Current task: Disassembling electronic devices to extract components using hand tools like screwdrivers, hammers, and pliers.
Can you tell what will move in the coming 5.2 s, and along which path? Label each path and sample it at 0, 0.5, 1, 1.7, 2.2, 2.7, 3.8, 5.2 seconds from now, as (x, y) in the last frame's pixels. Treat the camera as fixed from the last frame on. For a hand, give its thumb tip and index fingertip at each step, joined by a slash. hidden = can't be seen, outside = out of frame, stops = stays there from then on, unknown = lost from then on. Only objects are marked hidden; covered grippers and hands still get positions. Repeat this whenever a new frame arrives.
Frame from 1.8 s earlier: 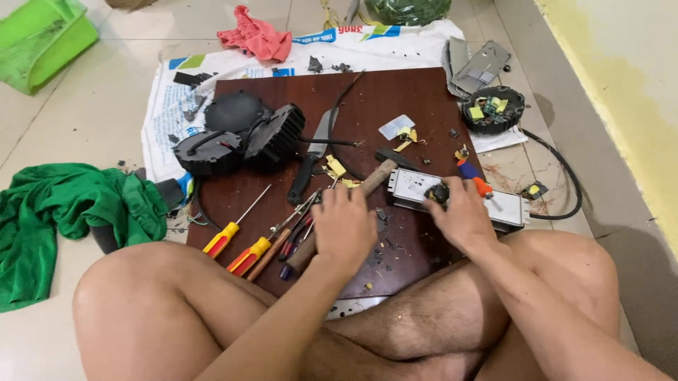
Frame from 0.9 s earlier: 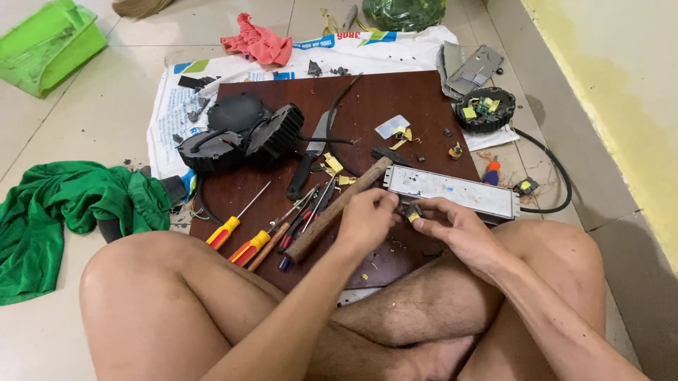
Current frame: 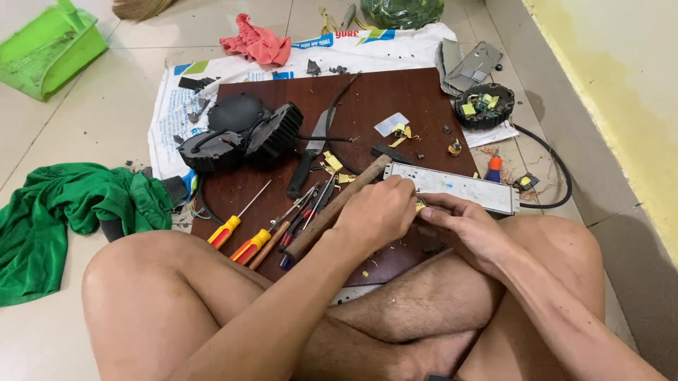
wooden-handled hammer: (341, 201) (341, 201) (341, 201) (341, 201) (341, 201) (341, 201) (341, 201) (375, 148)
small black and yellow transformer: (420, 204) (420, 204) (419, 207) (426, 181) (422, 176) (421, 178) (413, 179) (414, 185)
blue and orange screwdriver: (494, 169) (494, 169) (494, 169) (494, 169) (497, 164) (475, 138) (430, 138) (415, 148)
left hand: (410, 200)/(406, 199) (411, 204)/(411, 197) (411, 206)/(410, 205) (426, 193)/(419, 180) (423, 192)/(416, 180) (419, 192)/(412, 180) (414, 192)/(411, 182) (366, 194)/(347, 209)
right hand: (425, 215)/(421, 196) (422, 216)/(418, 191) (423, 215)/(417, 194) (439, 180)/(437, 174) (492, 163)/(514, 169) (499, 122)/(486, 133) (415, 159)/(435, 141) (408, 166)/(422, 154)

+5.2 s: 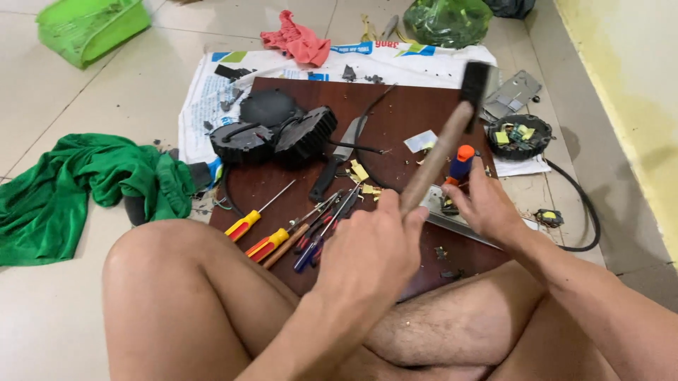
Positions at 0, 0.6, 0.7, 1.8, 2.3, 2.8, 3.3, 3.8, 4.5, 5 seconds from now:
wooden-handled hammer: (432, 166) (442, 166) (444, 165) (365, 218) (365, 218) (365, 218) (397, 196) (526, 192) (381, 206) (376, 213)
small black and yellow transformer: (449, 205) hidden hidden (464, 213) (470, 209) (467, 211) (431, 230) stops
blue and orange screwdriver: (459, 169) (458, 183) (459, 183) (519, 184) (515, 178) (514, 184) (513, 185) (516, 197) (457, 196) (571, 180)
left hand: (416, 211)/(391, 223) (427, 225)/(402, 237) (429, 219)/(404, 234) (451, 229)/(458, 201) (465, 218)/(472, 200) (461, 216)/(468, 196) (399, 218)/(383, 218) (501, 241)/(471, 244) (381, 224)/(362, 220) (373, 235)/(356, 226)
right hand: (446, 186)/(461, 176) (450, 202)/(463, 181) (450, 202)/(460, 182) (508, 207)/(513, 215) (488, 193)/(502, 194) (488, 199)/(501, 194) (487, 200)/(501, 198) (500, 213)/(513, 194) (459, 215)/(461, 211) (568, 190)/(581, 205)

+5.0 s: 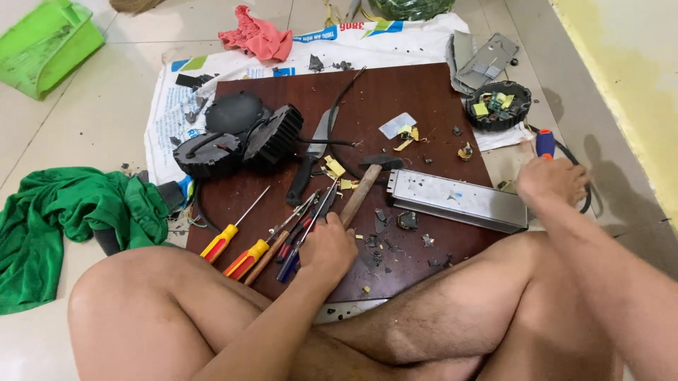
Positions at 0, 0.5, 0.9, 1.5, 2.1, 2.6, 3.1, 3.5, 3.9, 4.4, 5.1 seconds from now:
wooden-handled hammer: (350, 210) (339, 223) stops
small black and yellow transformer: (407, 220) (419, 201) (429, 187) (426, 186) (427, 185) (430, 189) (436, 188) (435, 190) (435, 192) (425, 197) (404, 229)
blue and orange screwdriver: (545, 146) (481, 161) (479, 162) (484, 169) (484, 171) (498, 176) (509, 175) (510, 172) (500, 169) (489, 178) (380, 229)
left hand: (349, 233)/(332, 227) (397, 231)/(400, 212) (435, 197)/(422, 182) (425, 194)/(417, 182) (424, 195)/(414, 180) (431, 199)/(431, 182) (432, 200)/(430, 184) (431, 206)/(427, 186) (438, 206)/(427, 186) (434, 209)/(416, 195) (394, 225)/(382, 233)
right hand: (543, 157)/(559, 169) (481, 178)/(470, 186) (480, 182)/(467, 187) (460, 187)/(463, 177) (454, 185)/(459, 178) (467, 184)/(471, 182) (471, 184)/(479, 178) (471, 182)/(481, 174) (462, 184)/(472, 174) (464, 192)/(473, 199) (400, 241)/(399, 223)

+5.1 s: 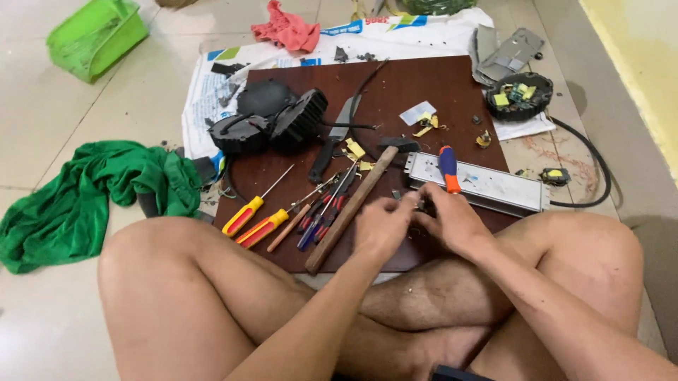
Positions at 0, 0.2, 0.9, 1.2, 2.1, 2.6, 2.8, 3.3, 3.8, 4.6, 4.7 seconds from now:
small black and yellow transformer: (422, 205) (409, 219) (408, 219) (407, 218) (409, 218) (407, 217) (409, 217) stops
long screwdriver with translucent dark blue handle: (320, 216) (335, 195) (330, 209) (378, 251) (391, 241) (385, 234) (382, 231) (375, 245) (387, 243) (397, 237) (394, 229)
left hand: (412, 199)/(400, 210) (341, 219)/(321, 212) (331, 222)/(323, 221) (366, 277)/(372, 257) (372, 269)/(381, 272) (377, 255)/(377, 254) (375, 248)/(376, 251) (367, 259)/(376, 248) (379, 261)/(387, 252) (402, 258)/(409, 260) (406, 267)/(405, 259)
right hand: (417, 218)/(417, 201) (414, 231)/(412, 213) (409, 232)/(412, 215) (414, 232)/(413, 213) (412, 232)/(414, 214) (409, 229)/(414, 214) (411, 226)/(410, 210) (407, 225)/(415, 208) (423, 227)/(415, 208) (413, 223)/(411, 208) (412, 222)/(413, 210)

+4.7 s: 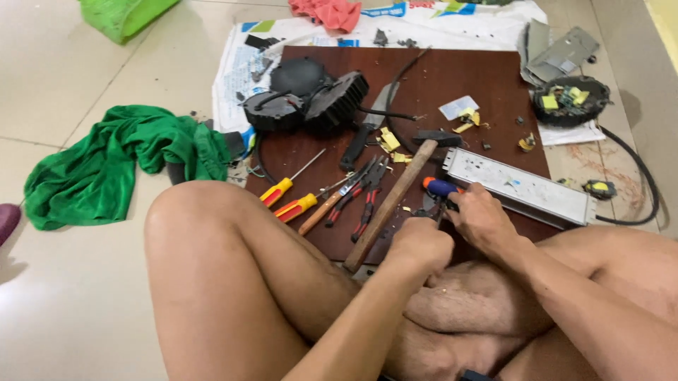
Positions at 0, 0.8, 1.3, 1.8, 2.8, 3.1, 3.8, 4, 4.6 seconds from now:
wooden-handled hammer: (395, 196) (395, 196) (395, 196) (395, 196) (395, 196) (395, 196) (395, 196) (395, 196) (399, 181)
small black and yellow transformer: (449, 208) (468, 198) (464, 195) (461, 202) (462, 193) (464, 201) (467, 192) (494, 180) (515, 177)
long screwdriver with translucent dark blue handle: (436, 221) (423, 223) hidden hidden hidden hidden (402, 236) stops
left hand: (447, 261)/(444, 253) (418, 239)/(424, 231) (463, 201)/(448, 192) (464, 218)/(448, 202) (473, 204)/(452, 184) (475, 215)/(463, 199) (482, 200)/(457, 195) (482, 200)/(466, 186) (387, 215)/(381, 194)
right hand: (448, 215)/(449, 202) (457, 211)/(462, 188) (465, 205)/(471, 196) (460, 206)/(459, 202) (472, 197)/(466, 184) (475, 200)/(465, 199) (477, 192)/(468, 190) (501, 177)/(511, 172) (525, 170)/(526, 168)

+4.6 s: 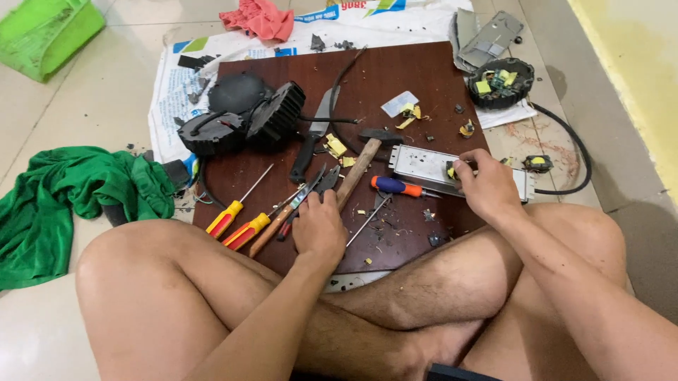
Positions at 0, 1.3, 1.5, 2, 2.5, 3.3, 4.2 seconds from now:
small black and yellow transformer: (453, 171) (453, 181) (454, 180) (454, 180) (465, 195) (475, 183) (479, 185)
red and black pliers: (319, 190) (320, 204) (329, 195) (408, 194) (423, 201) (444, 205) (419, 211)
left hand: (339, 226)/(330, 206) (312, 210)/(297, 202) (315, 201)/(306, 202) (383, 222)/(382, 190) (395, 213)/(391, 199) (429, 239)/(421, 233) (429, 228)/(437, 226)
right hand: (460, 164)/(462, 162) (470, 181)/(466, 171) (469, 183)/(465, 173) (472, 175)/(464, 178) (475, 176)/(468, 185) (500, 151)/(475, 181) (499, 162)/(469, 195)

